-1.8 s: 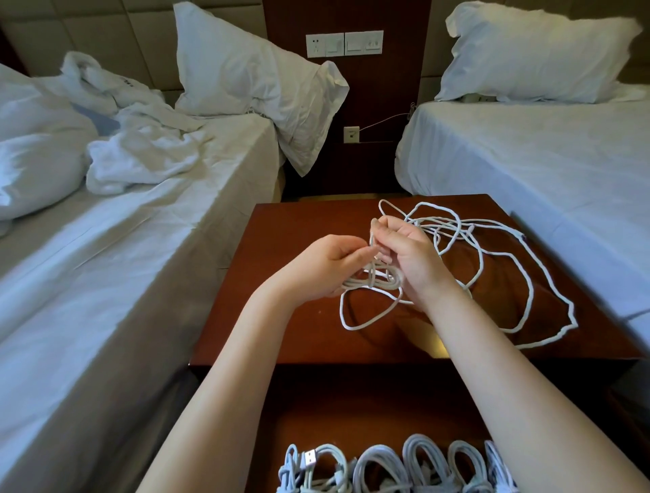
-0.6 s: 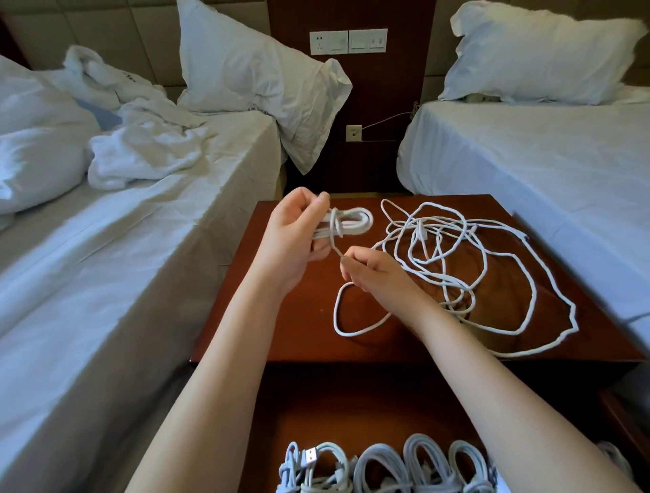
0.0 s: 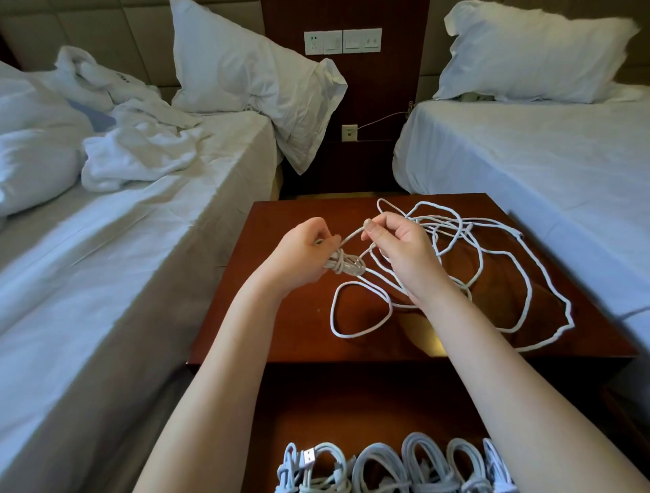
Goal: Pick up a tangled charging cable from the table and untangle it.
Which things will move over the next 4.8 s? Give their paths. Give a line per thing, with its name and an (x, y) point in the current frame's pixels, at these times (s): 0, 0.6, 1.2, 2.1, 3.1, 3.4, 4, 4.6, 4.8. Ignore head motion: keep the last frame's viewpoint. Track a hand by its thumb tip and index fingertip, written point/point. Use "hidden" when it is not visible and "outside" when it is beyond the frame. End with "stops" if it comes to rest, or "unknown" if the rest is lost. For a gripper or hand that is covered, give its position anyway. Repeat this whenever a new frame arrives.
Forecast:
small coiled white charging cable: (343, 261) (311, 214) (349, 265) (344, 250) (341, 239) (338, 235) (340, 231) (346, 229) (340, 227)
left hand: (338, 234)/(329, 248) (291, 192)/(288, 211) (356, 237)/(341, 251) (335, 217)/(331, 227) (333, 207)/(334, 229) (326, 203)/(329, 226) (326, 202)/(326, 224) (327, 201)/(327, 222) (320, 201)/(320, 221)
right hand: (367, 222)/(362, 241) (313, 263)/(308, 275) (352, 248)/(344, 249) (357, 237)/(349, 241) (354, 232)/(347, 227) (353, 227)/(348, 215) (362, 227)/(346, 217) (371, 219)/(359, 209) (346, 243)/(340, 241)

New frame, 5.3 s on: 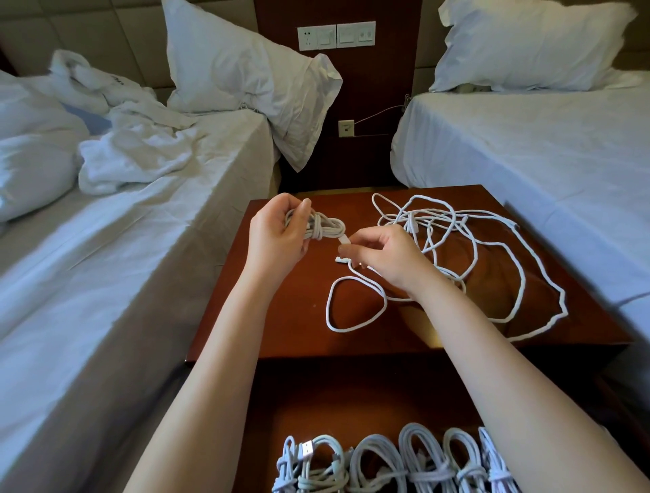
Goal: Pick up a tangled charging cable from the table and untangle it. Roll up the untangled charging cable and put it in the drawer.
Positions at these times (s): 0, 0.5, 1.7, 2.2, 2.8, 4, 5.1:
small coiled white charging cable: (320, 226) (312, 239) (242, 468) (247, 490) (250, 489) hidden hidden
smooth white charging cable: (384, 290) (384, 290) (384, 290) (384, 290) (384, 290) (390, 266) (384, 275)
left hand: (305, 199)/(307, 219) (299, 213)/(301, 230) (227, 370)/(218, 394) (227, 368)/(215, 401) (296, 273)/(293, 288) (322, 231)/(327, 230) (362, 271)/(358, 258)
right hand: (336, 245)/(338, 255) (325, 250)/(319, 230) (261, 435)/(252, 425) (257, 443)/(246, 425) (331, 289)/(315, 278) (422, 245)/(417, 255) (428, 249)/(426, 248)

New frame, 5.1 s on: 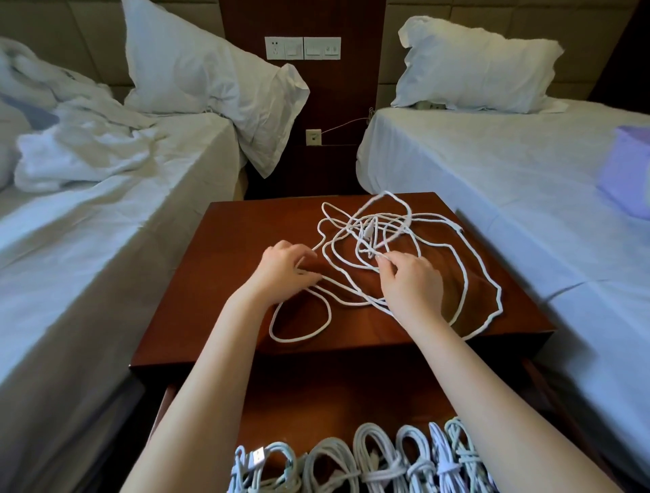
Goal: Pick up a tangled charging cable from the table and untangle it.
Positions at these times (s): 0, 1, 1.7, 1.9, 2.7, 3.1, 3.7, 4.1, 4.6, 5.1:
smooth white charging cable: (340, 274) (309, 267) (305, 277) (305, 279) (307, 232) (335, 247) (310, 227) (275, 206) (276, 209) (257, 242)
left hand: (320, 272)/(317, 259) (284, 222)/(281, 224) (270, 244)/(265, 249) (293, 224)/(297, 230) (267, 215)/(268, 215) (317, 249)/(329, 240) (273, 188)/(267, 216) (321, 234)/(325, 211) (260, 178)/(263, 202) (339, 227)/(334, 235)
right hand: (382, 249)/(381, 248) (358, 268)/(361, 264) (337, 266)/(344, 271) (335, 263)/(344, 273) (366, 254)/(370, 262) (361, 250)/(359, 252) (364, 261)/(362, 264) (360, 256)/(363, 259) (357, 259)/(360, 267) (345, 251)/(351, 260)

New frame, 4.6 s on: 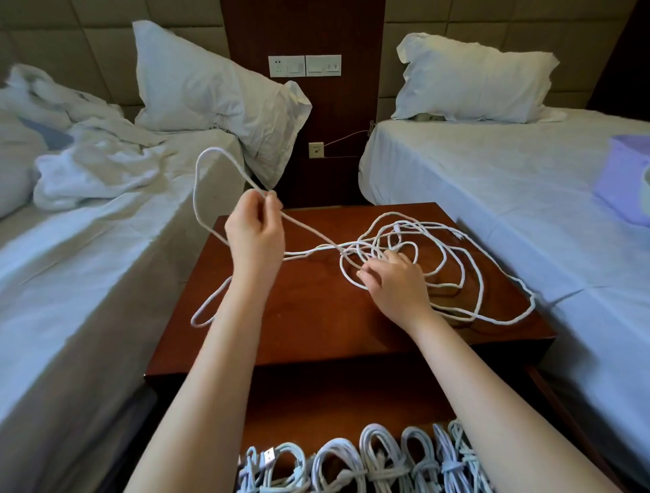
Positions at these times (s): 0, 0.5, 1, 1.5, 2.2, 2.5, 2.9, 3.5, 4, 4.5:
smooth white charging cable: (284, 224) (265, 255) (237, 263) (254, 261) (290, 232) (301, 235) (315, 236) (316, 245) (303, 231) (306, 225)
left hand: (268, 194)/(271, 216) (343, 238)/(339, 246) (291, 214)/(285, 222) (341, 242)/(334, 251) (270, 191)/(282, 207) (288, 194)/(299, 213) (289, 205)/(270, 210) (300, 244)/(308, 257) (276, 195)/(279, 225) (282, 195)/(298, 222)
right hand: (361, 269)/(365, 276) (350, 262)/(356, 270) (351, 259)/(350, 254) (353, 242)/(355, 251) (324, 257)/(314, 243) (302, 243)/(317, 238) (335, 226)/(330, 239) (375, 215)/(378, 220) (323, 244)/(329, 208) (323, 234)/(328, 197)

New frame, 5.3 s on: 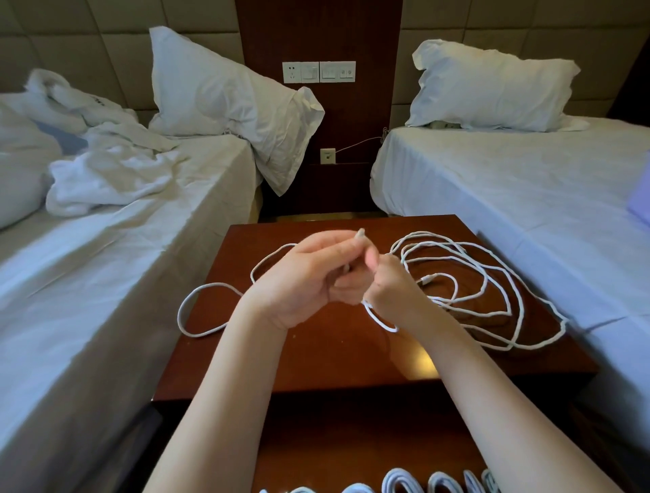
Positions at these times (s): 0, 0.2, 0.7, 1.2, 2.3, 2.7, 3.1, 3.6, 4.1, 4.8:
smooth white charging cable: (353, 254) (306, 261) (286, 269) (352, 255) (282, 251) (294, 253) (346, 260) (345, 259) (283, 237) (322, 279)
left hand: (366, 241)/(380, 270) (308, 196)/(332, 203) (260, 228)/(275, 237) (352, 255)/(352, 294) (276, 205)/(291, 205) (284, 230)/(284, 252) (351, 249)/(351, 290) (361, 244)/(367, 269) (272, 204)/(295, 207) (286, 242)/(286, 263)
right hand: (344, 270)/(343, 290) (318, 312)/(322, 332) (333, 278)/(346, 287) (371, 234)/(380, 233) (319, 291)/(347, 310) (348, 247)/(352, 262) (385, 219)/(376, 225) (345, 250)/(331, 262) (309, 296)/(316, 306) (356, 259)/(354, 266)

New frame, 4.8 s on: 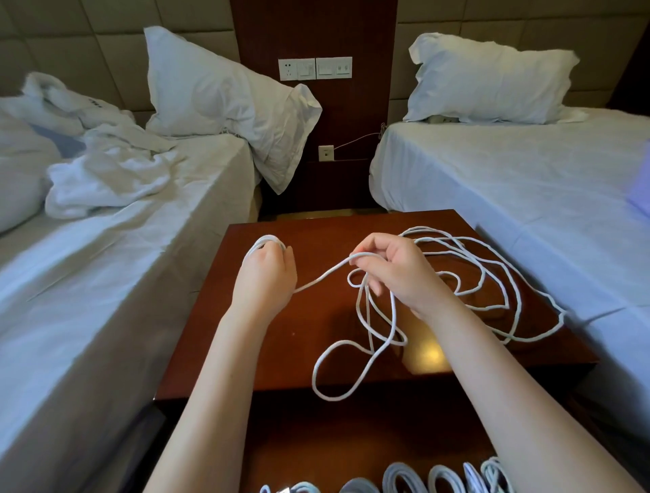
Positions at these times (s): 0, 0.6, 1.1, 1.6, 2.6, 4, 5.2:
smooth white charging cable: (320, 276) (353, 287) (339, 261) (272, 257) (332, 285) (287, 248) (293, 231)
left hand: (283, 241)/(283, 261) (351, 271)/(343, 315) (351, 228)/(379, 259) (258, 217)/(280, 225) (352, 263)/(350, 308) (300, 239)/(303, 271) (281, 193)/(309, 209)
right hand: (353, 256)/(351, 263) (383, 223)/(376, 236) (338, 272)/(339, 289) (323, 295)/(323, 301) (354, 238)/(347, 247) (337, 257)/(343, 265) (317, 282)/(327, 298)

